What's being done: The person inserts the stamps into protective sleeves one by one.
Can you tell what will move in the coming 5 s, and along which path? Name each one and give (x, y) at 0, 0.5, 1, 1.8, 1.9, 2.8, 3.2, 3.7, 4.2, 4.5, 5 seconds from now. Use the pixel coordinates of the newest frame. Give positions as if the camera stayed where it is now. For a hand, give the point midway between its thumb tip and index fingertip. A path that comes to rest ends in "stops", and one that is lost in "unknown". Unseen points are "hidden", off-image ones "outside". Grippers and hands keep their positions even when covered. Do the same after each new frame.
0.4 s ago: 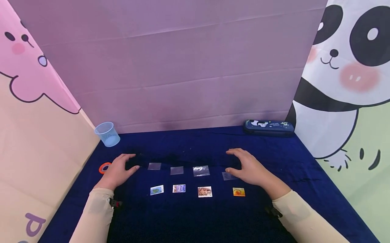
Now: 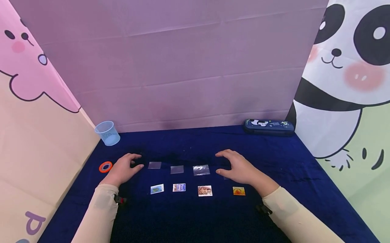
clear plastic stamp sleeve: (155, 165) (155, 165) (154, 165) (139, 169) (137, 170) (124, 168) (120, 167) stops
left hand: (151, 159) (159, 161) (158, 164) (144, 169) (142, 170) (129, 168) (126, 167) stops
right hand: (223, 161) (213, 163) (207, 165) (195, 167) (194, 166) (177, 175) (170, 177) (163, 183) (165, 186) (166, 187) (167, 182)

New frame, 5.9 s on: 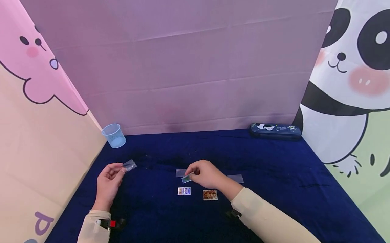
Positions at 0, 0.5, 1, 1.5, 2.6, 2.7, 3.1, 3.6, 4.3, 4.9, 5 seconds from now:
clear plastic stamp sleeve: (129, 165) (145, 166) (166, 172) (191, 180) (198, 184) (199, 184) (199, 185) (199, 187) stops
blue and green stamp: (188, 178) (207, 179) (218, 181) (215, 184) (214, 182) (214, 182) (213, 184) (213, 187) (212, 188) stops
left hand: (134, 165) (149, 165) (170, 169) (193, 177) (201, 182) (202, 183) (202, 185) stops
right hand: (195, 174) (215, 175) (225, 178) (225, 181) (224, 180) (224, 181) (223, 182) (223, 184) (222, 185) stops

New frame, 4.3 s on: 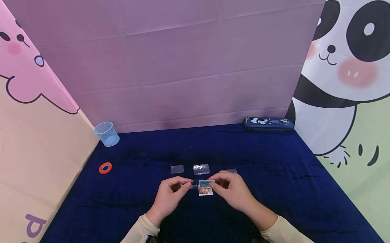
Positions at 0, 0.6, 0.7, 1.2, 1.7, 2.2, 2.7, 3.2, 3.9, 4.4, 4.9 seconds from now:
blue and green stamp: (207, 184) (206, 184) (206, 185) (204, 187) (203, 188) (202, 187) (200, 188) stops
right hand: (216, 180) (215, 181) (215, 181) (215, 183) (214, 184) (216, 183) (215, 185) (213, 185) (214, 187) stops

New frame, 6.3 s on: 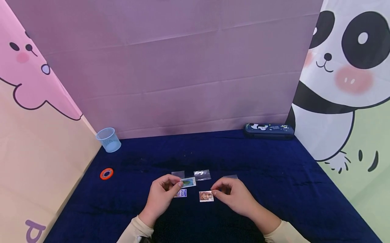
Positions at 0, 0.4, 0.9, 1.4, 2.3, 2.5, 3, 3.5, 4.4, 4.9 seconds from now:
clear plastic stamp sleeve: (188, 182) (178, 174) (164, 167) (157, 170) (154, 175) stops
blue and green stamp: (188, 182) (178, 174) (164, 167) (157, 170) (154, 175) stops
purple and brown stamp: (182, 193) (182, 193) (182, 193) (182, 193) (182, 193) (182, 193) (180, 194) (181, 195) (204, 184) (225, 180)
left hand: (190, 180) (180, 172) (168, 165) (162, 168) (159, 171) (159, 171) (158, 170) (158, 170) (165, 168) (179, 170)
right hand: (219, 188) (219, 190) (217, 190) (210, 189) (195, 190) (193, 191) (191, 193) (193, 193) (214, 180) (234, 177)

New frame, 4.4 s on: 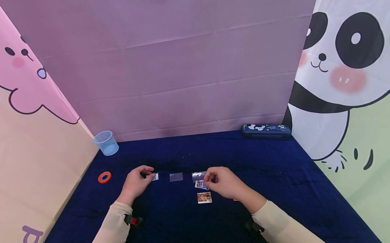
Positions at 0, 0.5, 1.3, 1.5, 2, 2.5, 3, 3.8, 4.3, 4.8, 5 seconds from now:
purple and brown stamp: (202, 185) (222, 181) (236, 169) (236, 169) (236, 170) (237, 168) (238, 169) (230, 175) (223, 178) (214, 184) (213, 185)
clear plastic stamp sleeve: (176, 177) (176, 177) (178, 177) (178, 177) (178, 177) (181, 174) (180, 170) (187, 179) (194, 186) stops
left hand: (163, 170) (177, 171) (184, 172) (184, 173) (184, 176) (185, 174) (185, 169) (190, 177) (198, 181) (199, 182) (200, 184)
right hand: (212, 181) (232, 178) (246, 167) (246, 167) (246, 167) (247, 167) (247, 166) (238, 170) (232, 173) (224, 180) (223, 182)

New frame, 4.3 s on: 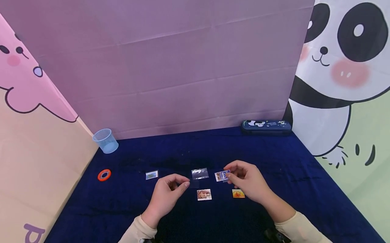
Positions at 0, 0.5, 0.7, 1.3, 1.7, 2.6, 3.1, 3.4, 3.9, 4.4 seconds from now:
purple and brown stamp: (222, 175) (213, 182) (212, 183) (212, 182) (211, 184) (211, 187) (209, 188) (209, 188) (208, 186) (206, 180)
clear plastic stamp sleeve: (193, 184) (194, 182) (195, 183) (197, 184) (198, 184) (199, 186) (199, 188) (200, 188) (199, 187) (198, 181)
left hand: (197, 179) (198, 180) (199, 182) (200, 183) (201, 185) (202, 186) (205, 186) (205, 186) (204, 186) (202, 179)
right hand: (231, 170) (223, 178) (223, 179) (222, 178) (222, 180) (221, 184) (220, 184) (220, 184) (220, 182) (219, 176)

